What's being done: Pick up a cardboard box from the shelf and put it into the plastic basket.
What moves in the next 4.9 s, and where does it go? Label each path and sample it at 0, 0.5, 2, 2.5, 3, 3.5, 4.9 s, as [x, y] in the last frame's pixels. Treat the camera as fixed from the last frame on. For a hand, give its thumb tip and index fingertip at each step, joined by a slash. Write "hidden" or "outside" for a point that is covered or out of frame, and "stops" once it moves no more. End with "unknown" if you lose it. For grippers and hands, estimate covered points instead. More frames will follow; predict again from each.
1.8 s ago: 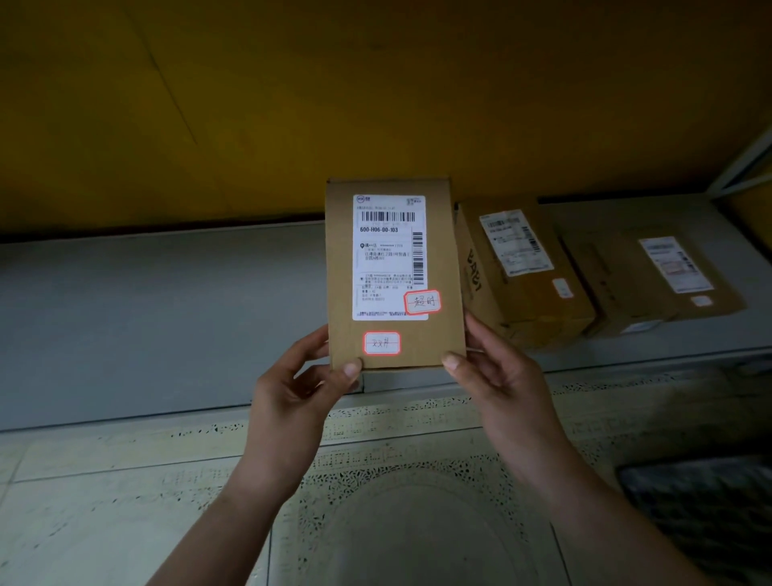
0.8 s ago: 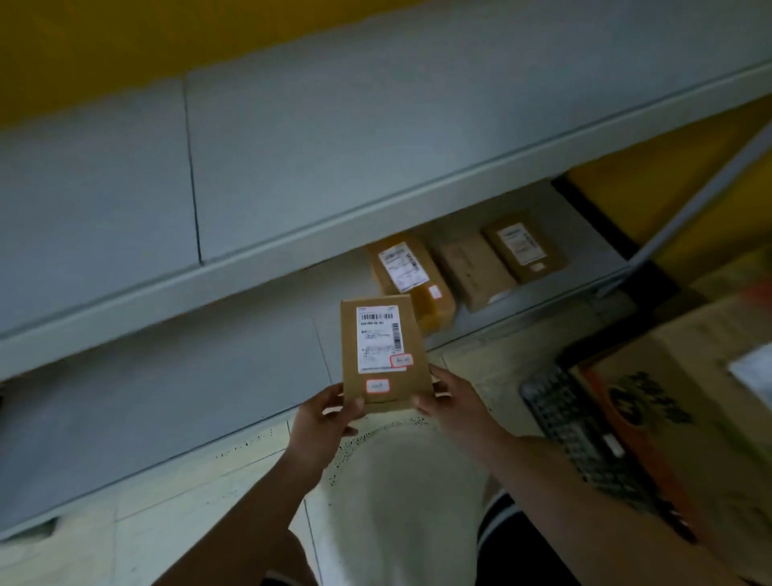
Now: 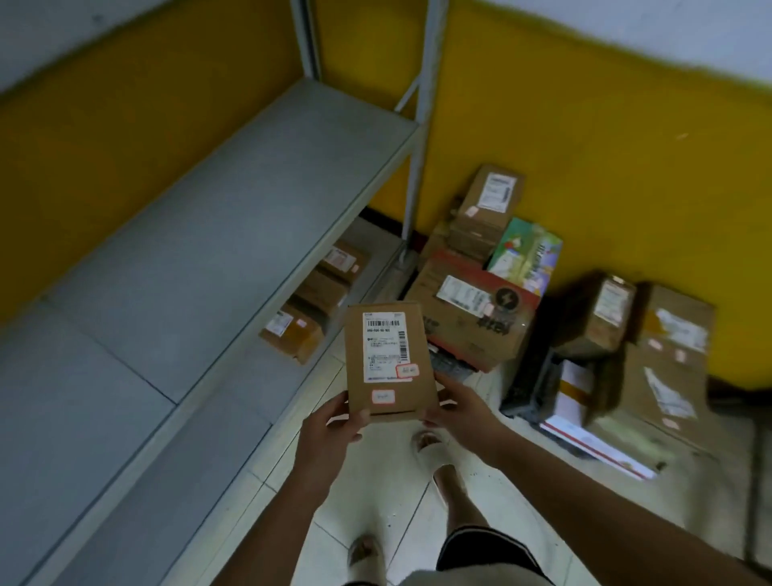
flat cardboard box with two red-bordered stickers: [390, 360] [498, 414] [673, 344] [660, 322] [677, 318] stops
left hand: [370, 410]/[364, 389] [453, 481]/[451, 446] [660, 353]/[648, 339] [654, 329]/[651, 317] [675, 322]/[663, 314] [610, 350]/[615, 345] [315, 388]/[314, 380]
right hand: [422, 409]/[420, 370] [523, 521]/[544, 465] [709, 386]/[725, 365] [682, 349]/[685, 343] [709, 346]/[709, 339] [685, 354]/[678, 347] [341, 347]/[337, 349]

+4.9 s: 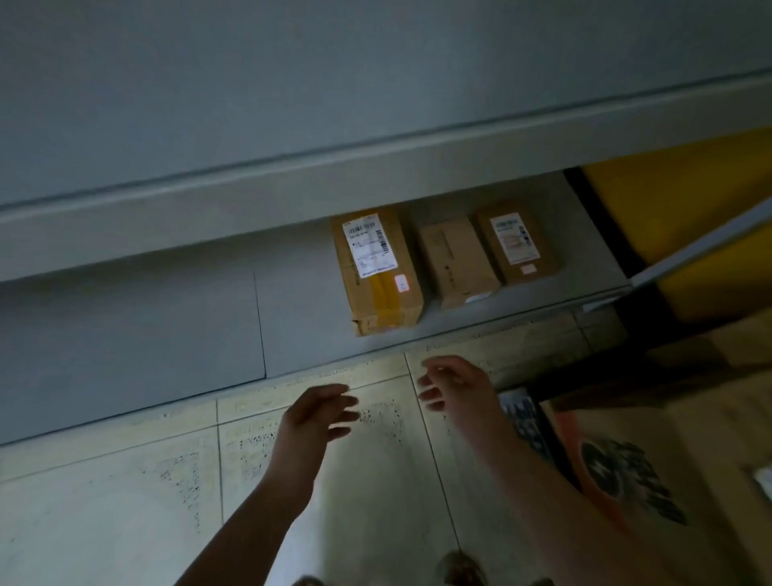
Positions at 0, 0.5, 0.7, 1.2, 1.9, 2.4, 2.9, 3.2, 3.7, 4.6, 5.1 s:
cardboard box with yellow tape: [376, 268] [378, 265] [364, 271] [355, 270] [402, 334] [509, 579] hidden hidden outside outside outside
left hand: [338, 407]/[348, 393] [357, 310]/[361, 299] [335, 334]/[340, 314] [325, 368]/[323, 335] [355, 394]/[359, 364] unknown
right hand: [433, 375]/[424, 372] [402, 295]/[402, 293] [391, 329]/[388, 311] [393, 362]/[391, 325] [425, 414]/[427, 379] unknown

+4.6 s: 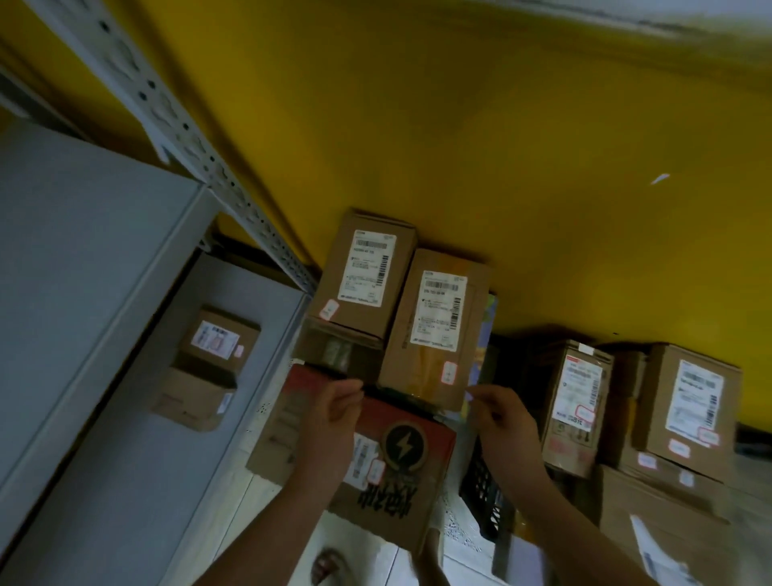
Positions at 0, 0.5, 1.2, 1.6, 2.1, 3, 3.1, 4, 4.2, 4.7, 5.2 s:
small cardboard box with printed sides: [193, 398] [193, 398] [188, 394] [189, 411] [168, 484] outside outside outside outside [209, 533] [675, 547]
left hand: [357, 404]/[363, 389] [174, 540]/[184, 522] [193, 447]/[192, 440] [192, 443]/[198, 440] [142, 546]/[155, 535] outside outside outside outside outside outside
right hand: [477, 403]/[465, 393] [231, 507]/[209, 515] [207, 407]/[221, 381] [211, 429]/[218, 410] [184, 501]/[192, 482] outside outside outside outside outside outside

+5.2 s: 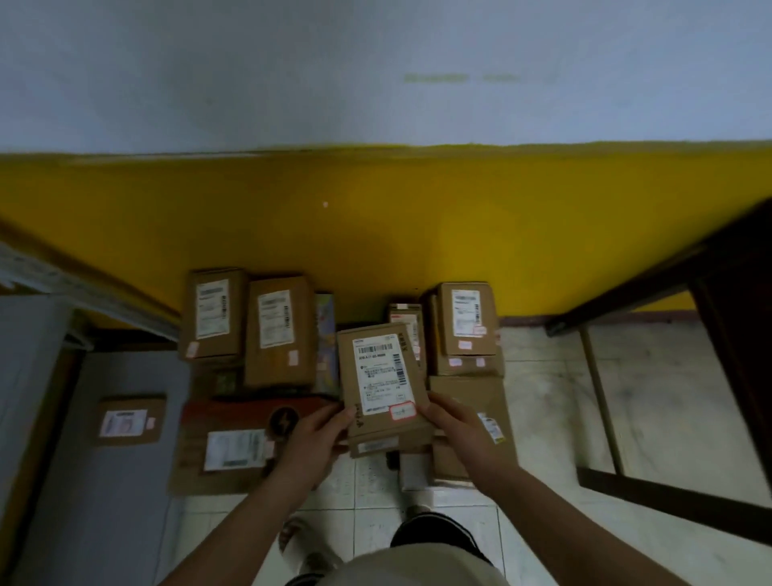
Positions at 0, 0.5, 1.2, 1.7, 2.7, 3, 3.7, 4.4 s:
small cardboard box with printed sides: [384, 388] [471, 325] [468, 310] [468, 310] hidden hidden hidden hidden
flat cardboard box with red sticker on its label: [128, 422] [128, 422] [128, 422] [128, 422] [128, 422] [128, 422] [122, 428] [106, 493]
left hand: [351, 410]/[361, 407] [454, 342]/[455, 332] [401, 384]/[406, 379] [198, 566]/[206, 546] outside [124, 522]/[126, 515] [136, 508]/[132, 503] [136, 502]/[137, 504]
right hand: [420, 402]/[415, 393] [494, 347]/[488, 337] [488, 372]/[481, 362] [245, 522]/[233, 531] [134, 544]/[132, 548] [109, 463]/[119, 458] [135, 435]/[131, 417] [148, 480]/[128, 473]

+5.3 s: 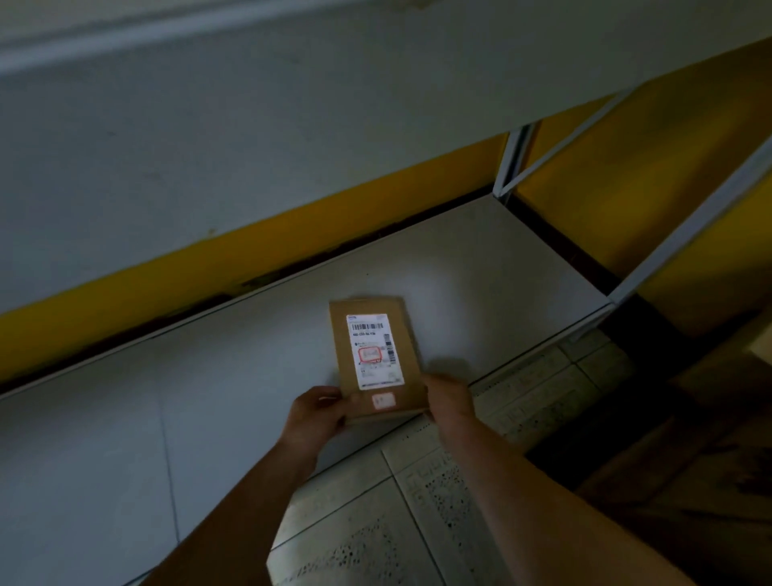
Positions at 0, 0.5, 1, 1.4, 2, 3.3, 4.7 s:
flat cardboard box with red sticker on its label: [376, 358] [370, 309] [375, 320] [391, 317] [394, 414] hidden hidden
left hand: [358, 399]/[347, 397] [340, 378]/[337, 370] [350, 383]/[349, 375] [347, 369]/[355, 357] [355, 451]/[366, 461] unknown
right hand: [425, 379]/[419, 389] [425, 321]/[416, 322] [427, 323]/[415, 327] [418, 340]/[416, 332] [440, 412]/[429, 432] unknown

